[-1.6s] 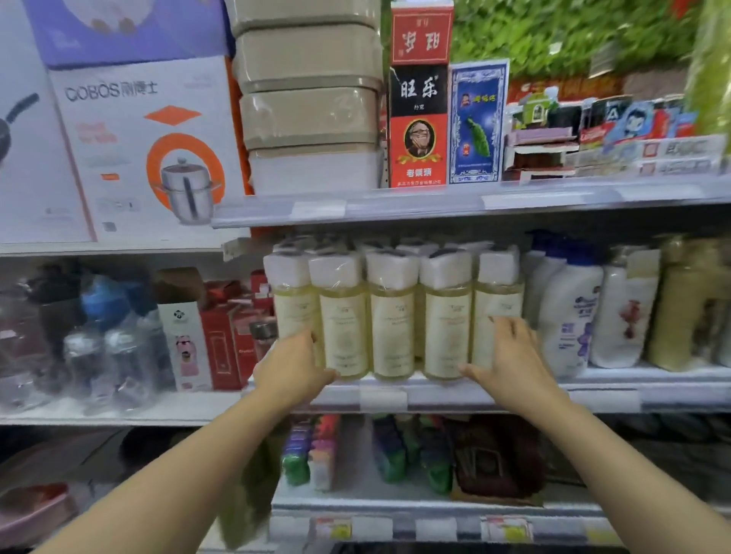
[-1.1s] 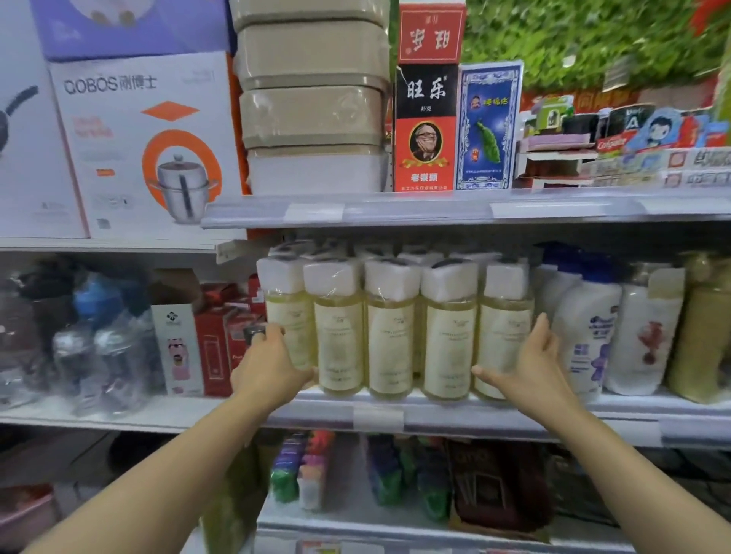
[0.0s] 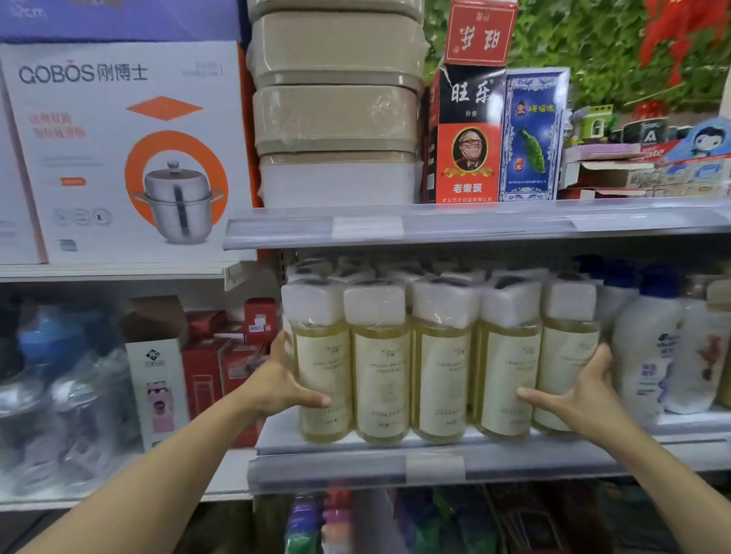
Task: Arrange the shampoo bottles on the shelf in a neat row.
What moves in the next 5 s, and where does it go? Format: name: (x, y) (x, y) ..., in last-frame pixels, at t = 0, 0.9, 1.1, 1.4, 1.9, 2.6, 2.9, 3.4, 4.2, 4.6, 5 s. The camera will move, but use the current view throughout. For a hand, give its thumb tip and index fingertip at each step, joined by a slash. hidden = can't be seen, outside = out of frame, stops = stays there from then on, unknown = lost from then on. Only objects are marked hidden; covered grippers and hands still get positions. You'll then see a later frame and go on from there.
yellow shampoo bottle with white cap: (320, 361) (317, 359) (316, 359) (314, 358) (307, 357) (305, 359) (302, 360) (302, 360) (301, 354) stops
yellow shampoo bottle with white cap: (442, 360) (442, 360) (442, 360) (442, 360) (442, 360) (430, 354) (427, 356) stops
yellow shampoo bottle with white cap: (567, 354) (553, 352) (553, 352) (553, 352) (544, 352) stops
left hand: (335, 409)/(295, 327) (334, 395)/(293, 323) (341, 398)/(295, 331) (337, 398)/(300, 352) (334, 404)/(292, 348) (323, 391)/(295, 345) (322, 396)/(290, 345) (327, 404)/(290, 349) (356, 454)/(364, 360) (359, 413)/(365, 346) (366, 402)/(358, 340)
right hand: (515, 396)/(577, 336) (499, 392)/(579, 335) (497, 398)/(582, 333) (496, 395)/(584, 335) (480, 390)/(576, 337) (361, 397)/(447, 334) (360, 396)/(450, 336) (394, 396)/(449, 346) (409, 389)/(444, 383) (408, 388)/(448, 380) (404, 391)/(451, 383)

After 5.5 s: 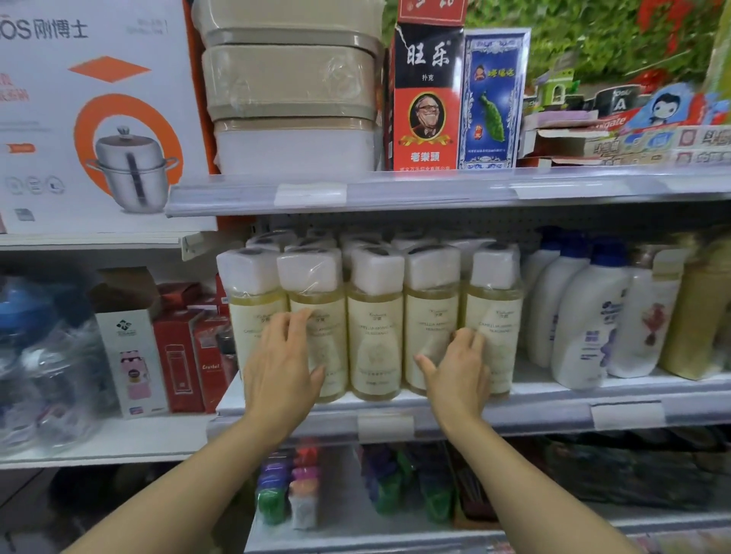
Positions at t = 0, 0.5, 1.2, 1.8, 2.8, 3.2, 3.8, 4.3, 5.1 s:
left hand: (325, 367)/(311, 314) (307, 370)/(268, 318) (279, 370)/(225, 322) (276, 373)/(229, 317) (274, 372)/(247, 325) (277, 371)/(248, 324) (251, 390)/(251, 298) (239, 379)/(249, 301) (224, 341)/(231, 288)
right hand: (418, 350)/(452, 332) (473, 361)/(525, 322) (465, 359)/(508, 333) (363, 364)/(397, 328) (301, 358)/(348, 326) (303, 351)/(340, 331) (268, 365)/(327, 333) (269, 361)/(332, 324) (222, 353)/(270, 306)

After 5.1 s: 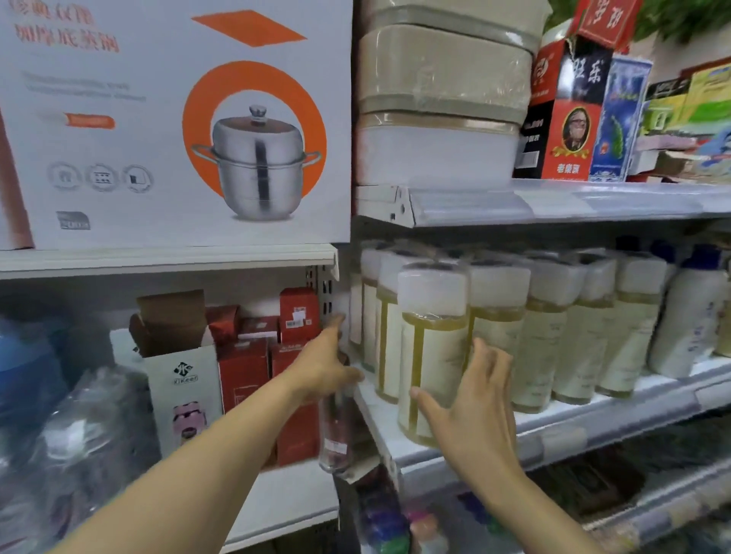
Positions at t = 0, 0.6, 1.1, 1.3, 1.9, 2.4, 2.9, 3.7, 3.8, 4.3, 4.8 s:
left hand: (361, 374)/(342, 309) (383, 362)/(369, 299) (385, 364)/(365, 298) (386, 365)/(367, 298) (393, 384)/(373, 316) (451, 404)/(394, 326) (443, 400)/(401, 349) (448, 399)/(404, 354) (454, 401)/(405, 360) (476, 399)/(395, 353) (524, 384)/(474, 345)
right hand: (408, 389)/(471, 328) (401, 371)/(475, 330) (404, 373)/(473, 326) (404, 372)/(473, 325) (418, 390)/(496, 343) (482, 371)/(513, 343) (486, 376)/(519, 343) (498, 384)/(526, 331) (506, 383)/(532, 329) (552, 389)/(574, 337) (602, 395)/(627, 347)

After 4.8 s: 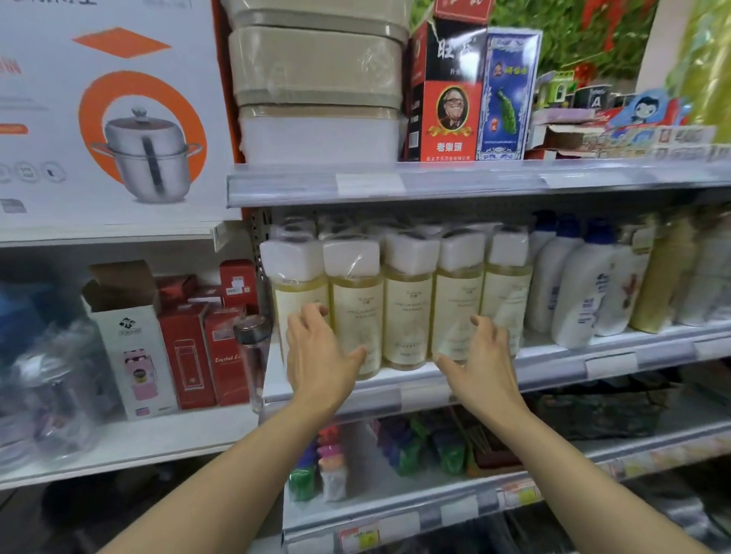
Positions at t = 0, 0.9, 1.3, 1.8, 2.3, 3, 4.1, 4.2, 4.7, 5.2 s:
left hand: (364, 342)/(323, 308) (471, 329)/(440, 314) (471, 323)/(435, 311) (457, 322)/(407, 313) (455, 328)/(395, 319) (438, 337)/(384, 316) (525, 328)/(486, 302) (554, 319)/(516, 293) (582, 318)/(523, 293) (579, 314)/(548, 291)
right hand: (434, 354)/(472, 314) (508, 334)/(523, 295) (498, 334)/(511, 306) (503, 330)/(521, 279) (494, 335)/(493, 291) (492, 330)/(518, 292) (589, 329)/(606, 296) (606, 323)/(625, 292) (590, 326)/(589, 309) (583, 329)/(580, 305)

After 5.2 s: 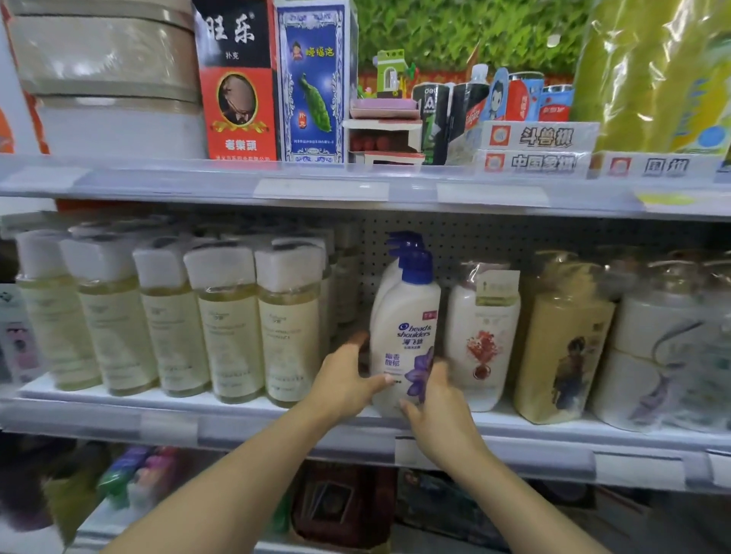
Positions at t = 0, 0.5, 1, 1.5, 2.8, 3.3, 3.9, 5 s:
Head & Shoulders bottle with blue pump: (405, 338) (399, 337) (396, 337) (393, 336) (385, 336) (386, 337) (386, 337) (367, 334)
Head & Shoulders bottle with blue pump: (388, 306) (388, 306) (381, 304) (379, 302) (375, 301) (378, 303) (373, 302) (356, 300)
Head & Shoulders bottle with blue pump: (392, 282) (392, 282) (392, 282) (392, 282) (392, 282) (392, 282) (412, 280) (406, 298)
left hand: (395, 373)/(378, 334) (378, 365)/(372, 342) (392, 351)/(378, 324) (394, 362)/(368, 314) (386, 375)/(367, 330) (392, 341)/(366, 302) (384, 357)/(368, 314) (356, 356)/(335, 306)
right hand: (401, 395)/(418, 362) (391, 394)/(414, 360) (392, 406)/(405, 367) (387, 389)/(402, 355) (469, 371)/(495, 343) (413, 324)/(436, 288) (386, 395)/(391, 333) (390, 362)/(402, 319)

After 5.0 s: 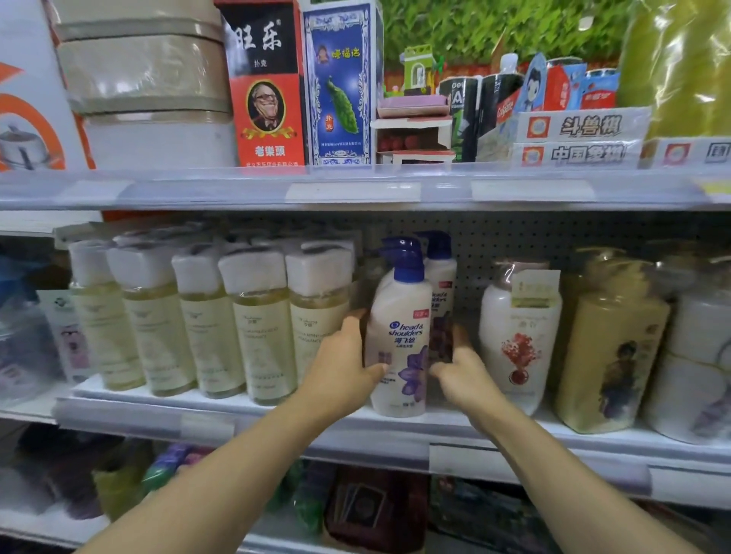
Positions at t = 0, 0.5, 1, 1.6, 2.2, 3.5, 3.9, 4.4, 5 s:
Head & Shoulders bottle with blue pump: (436, 299) (441, 299) (437, 295) (427, 290) (422, 289) (419, 281) stops
white pump bottle with red flower print: (519, 339) (519, 339) (519, 339) (519, 339) (519, 339) (519, 339) (514, 340) (479, 340) (480, 342)
left hand: (388, 359)/(365, 308) (376, 370)/(355, 318) (375, 369)/(356, 318) (376, 362)/(356, 314) (378, 360)/(358, 310) (386, 376)/(374, 346) (422, 384)/(403, 349) (426, 391)/(410, 357) (434, 388)/(418, 352)
right hand: (422, 366)/(433, 321) (410, 350)/(436, 317) (406, 349)/(440, 315) (429, 329)/(427, 314) (422, 334)/(425, 320) (511, 389)/(546, 356) (487, 383)/(537, 355) (466, 378)/(500, 354) (478, 396)/(501, 359)

